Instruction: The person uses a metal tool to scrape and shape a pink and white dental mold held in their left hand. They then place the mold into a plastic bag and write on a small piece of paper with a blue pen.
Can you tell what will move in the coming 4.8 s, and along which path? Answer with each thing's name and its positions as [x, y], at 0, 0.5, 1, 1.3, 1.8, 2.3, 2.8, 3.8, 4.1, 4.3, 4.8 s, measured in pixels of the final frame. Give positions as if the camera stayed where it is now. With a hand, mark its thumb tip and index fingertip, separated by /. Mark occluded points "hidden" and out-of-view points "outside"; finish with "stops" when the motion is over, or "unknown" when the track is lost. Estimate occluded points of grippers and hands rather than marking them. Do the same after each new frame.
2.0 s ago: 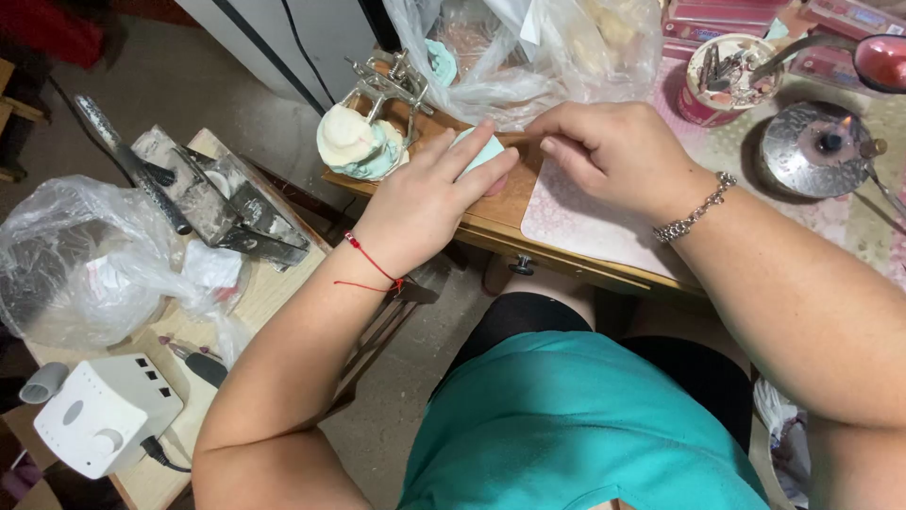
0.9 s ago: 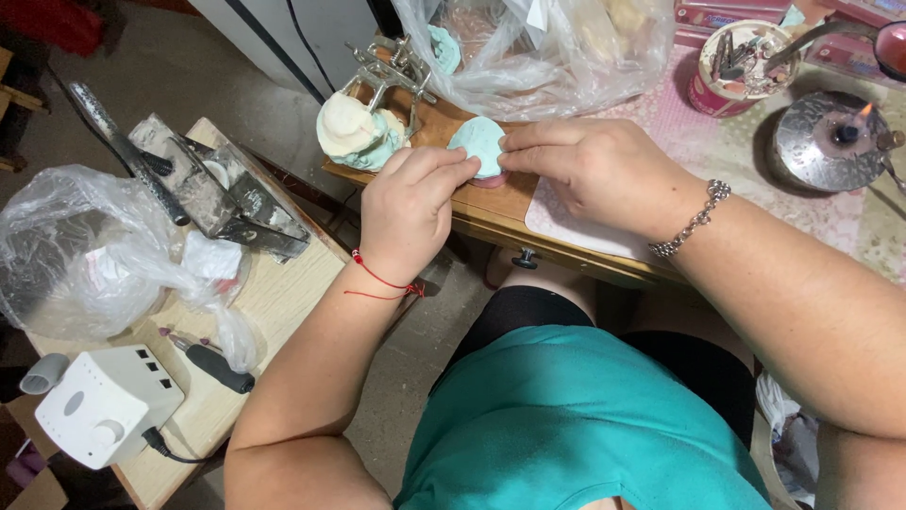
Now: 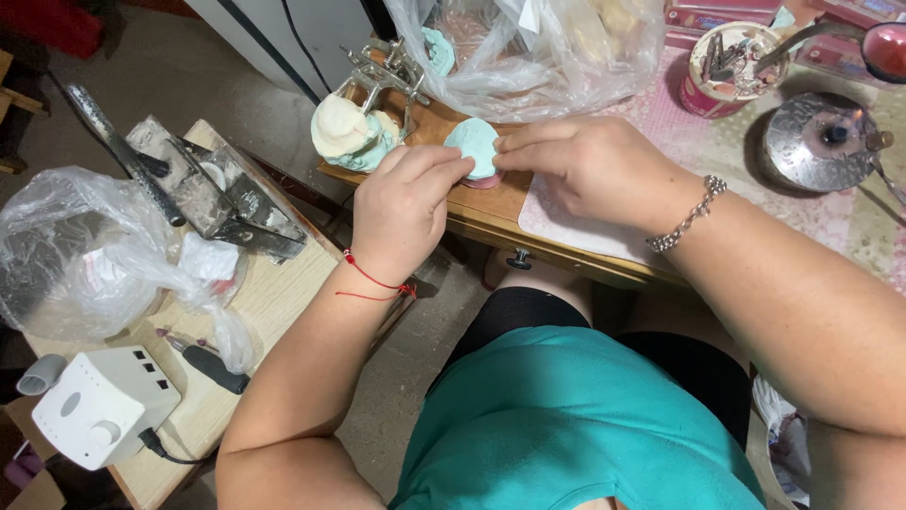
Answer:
pink wax and pale blue dental mold: [473, 152] [476, 151] [477, 151] [477, 151] [477, 151] [476, 151] [484, 158] [500, 161] [540, 178] [570, 188] [684, 235]
left hand: [430, 180]/[467, 163] [443, 170]/[472, 163] [442, 170]/[472, 163] [441, 171]/[472, 162] [443, 171]/[471, 163] [442, 172]/[471, 162] [470, 198]/[501, 132] [484, 195]/[528, 134] [504, 197]/[552, 122] [517, 176]/[586, 123] [612, 216]/[675, 199]
right hand: [549, 170]/[500, 159] [548, 153]/[500, 153] [541, 152]/[500, 154] [546, 153]/[500, 155] [544, 154]/[499, 154] [548, 154]/[500, 151] [594, 133]/[530, 106] [605, 118]/[549, 88] [646, 40]/[607, 22] [705, 38]/outside [690, 245]/[756, 160]

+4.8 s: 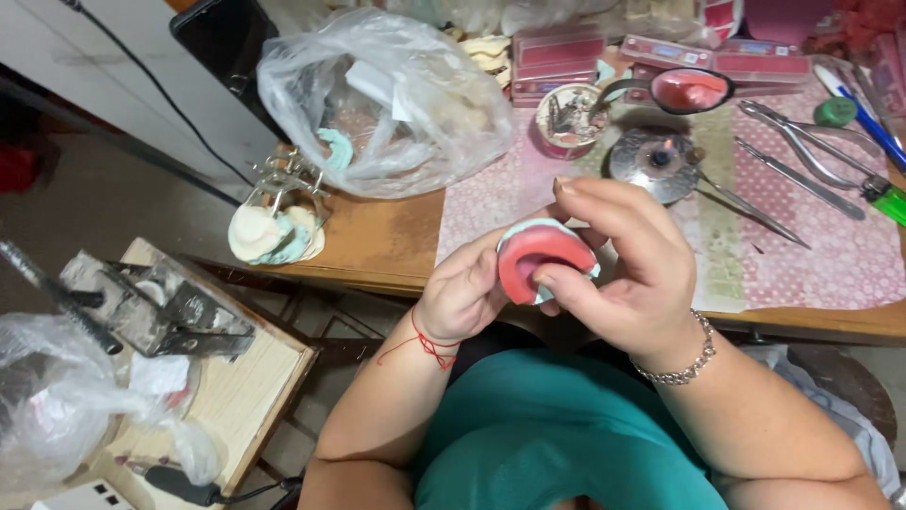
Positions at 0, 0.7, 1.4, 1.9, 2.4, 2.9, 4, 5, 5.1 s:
pink wax and pale blue dental mold: [545, 261] [554, 251] [565, 214] [595, 184] [586, 191] [595, 190] [602, 201] stops
slim metal wax spatula: [749, 208] [749, 208] [741, 207] [763, 172] [762, 181] [763, 187] [759, 188] [706, 234] [702, 242]
left hand: [489, 256]/[545, 228] [532, 288]/[552, 204] [558, 231]/[555, 175] [571, 162]/[602, 147] [549, 159]/[605, 157] [581, 197]/[595, 154] [587, 203]/[598, 162] [589, 210]/[602, 168] [588, 210]/[601, 167]
right hand: [541, 271]/[567, 196] [716, 206]/[742, 190] [735, 242]/[753, 186] [759, 161]/[744, 153] [756, 168]/[739, 166] [754, 175]/[740, 171] [764, 179]/[742, 177] [715, 245]/[686, 231] [709, 256]/[679, 239]

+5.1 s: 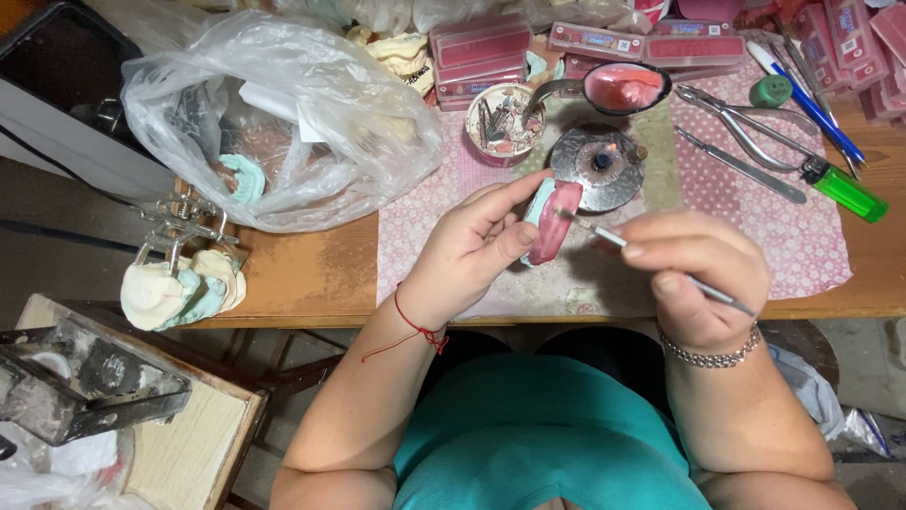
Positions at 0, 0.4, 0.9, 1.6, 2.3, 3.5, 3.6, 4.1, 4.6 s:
slim metal wax spatula: [655, 262] [659, 255] [674, 225] [651, 271] [649, 266] [654, 245] [646, 255] [632, 280] [632, 280]
left hand: [533, 230]/[543, 177] [536, 232]/[546, 178] [538, 237]/[548, 178] [533, 232]/[543, 178] [528, 225]/[540, 176] [525, 222]/[538, 180] [526, 222]/[538, 182] [522, 217]/[540, 183] [516, 209]/[539, 188]
right hand: [664, 278]/[632, 255] [666, 266]/[637, 246] [684, 223]/[652, 207] [661, 289]/[626, 266] [661, 285]/[628, 263] [664, 259]/[633, 232] [653, 272]/[624, 250] [636, 293]/[605, 276] [633, 294]/[603, 280]

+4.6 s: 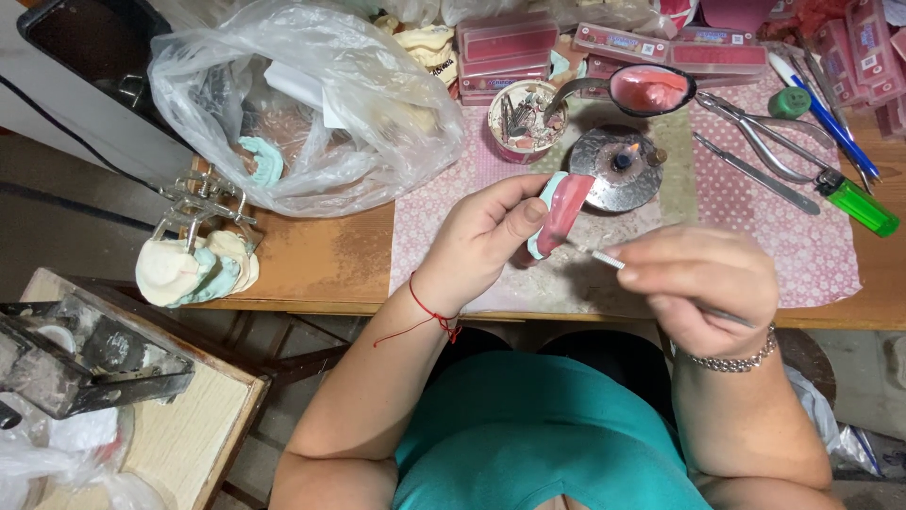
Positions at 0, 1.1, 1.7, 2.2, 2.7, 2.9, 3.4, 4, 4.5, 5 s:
pink wax and pale blue dental mold: [559, 214] [560, 220] [568, 227] [578, 229] [572, 221] stops
slim metal wax spatula: [655, 280] [673, 235] [685, 247] [689, 253] [712, 194] [712, 195] [716, 198] [713, 262] [677, 285] [672, 291]
left hand: [542, 205]/[563, 186] [543, 209]/[566, 187] [554, 230]/[570, 184] [561, 240]/[578, 182] stops
right hand: [656, 294]/[625, 279] [679, 245]/[653, 219] [695, 259]/[662, 232] [701, 264]/[667, 243] [706, 183]/[686, 172] [707, 185]/[688, 174] [711, 188]/[694, 179] [714, 274]/[681, 252] [682, 299]/[648, 275] [675, 305]/[641, 283]

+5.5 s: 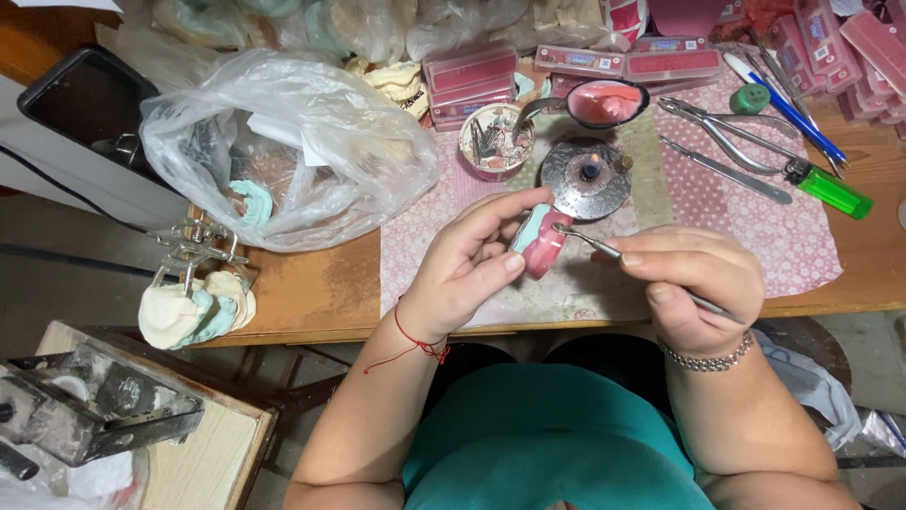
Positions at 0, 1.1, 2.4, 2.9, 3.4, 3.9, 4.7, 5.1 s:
slim metal wax spatula: [647, 273] [654, 268] [673, 198] [683, 208] [664, 287] [658, 281] [663, 266] [655, 301]
left hand: [524, 257]/[544, 194] [527, 271]/[548, 202] [529, 275]/[547, 209] [527, 274]/[547, 210] [524, 278]/[547, 212] stops
right hand: [655, 285]/[626, 264] [661, 275]/[631, 256] [666, 190]/[649, 180] [673, 204]/[658, 191] [664, 299]/[634, 273] [664, 292]/[634, 267] [663, 270]/[632, 250] [659, 312]/[623, 288]

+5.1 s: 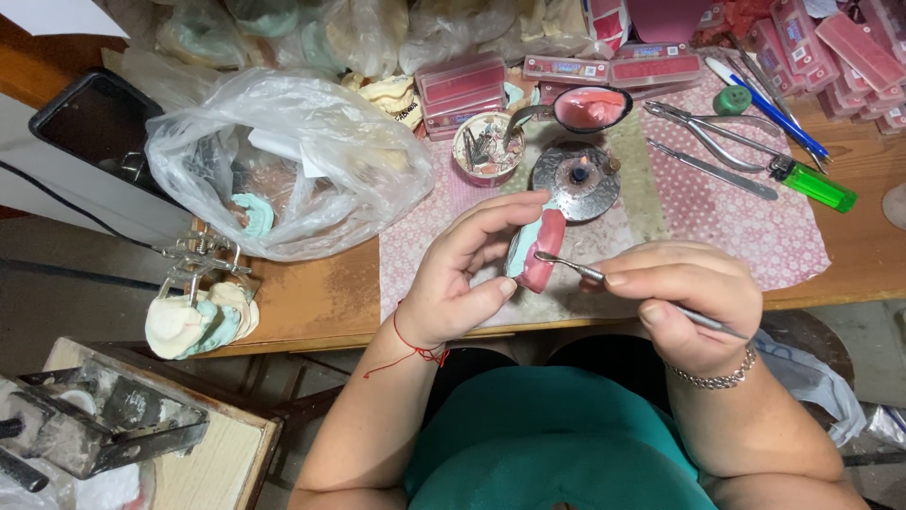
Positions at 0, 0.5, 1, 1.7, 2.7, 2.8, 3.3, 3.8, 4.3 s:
slim metal wax spatula: [641, 295] [684, 144] [680, 147] [683, 174] [659, 239] [659, 234] [653, 243] [652, 267] [651, 260]
right hand: [644, 305]/[611, 284] [686, 133]/[670, 130] [689, 138]/[672, 133] [682, 168]/[666, 162] [669, 239]/[647, 228] [672, 234]/[649, 224] [668, 242]/[645, 232] [672, 278]/[646, 262] [667, 267]/[647, 253]

